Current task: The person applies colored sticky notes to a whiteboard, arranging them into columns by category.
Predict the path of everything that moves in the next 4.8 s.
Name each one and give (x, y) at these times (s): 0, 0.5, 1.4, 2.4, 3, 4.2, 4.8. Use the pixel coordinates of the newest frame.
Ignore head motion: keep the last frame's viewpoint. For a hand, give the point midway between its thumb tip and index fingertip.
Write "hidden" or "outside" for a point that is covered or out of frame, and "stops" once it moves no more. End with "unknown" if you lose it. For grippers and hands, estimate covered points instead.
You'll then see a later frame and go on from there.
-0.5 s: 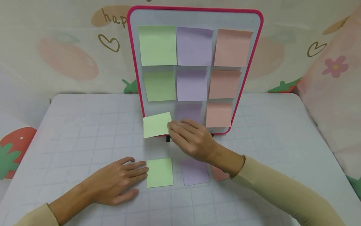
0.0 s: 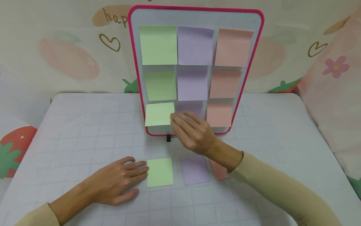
left hand: (145, 177) (145, 177) (145, 177) (145, 176) (152, 128) (151, 120) (150, 121)
right hand: (171, 120) (172, 122) (172, 123) (173, 124) (172, 123) (161, 120) (172, 118)

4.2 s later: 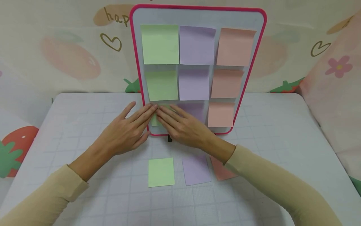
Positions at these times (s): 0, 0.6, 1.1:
left hand: (152, 120) (152, 121) (161, 122)
right hand: (162, 120) (173, 118) (176, 118)

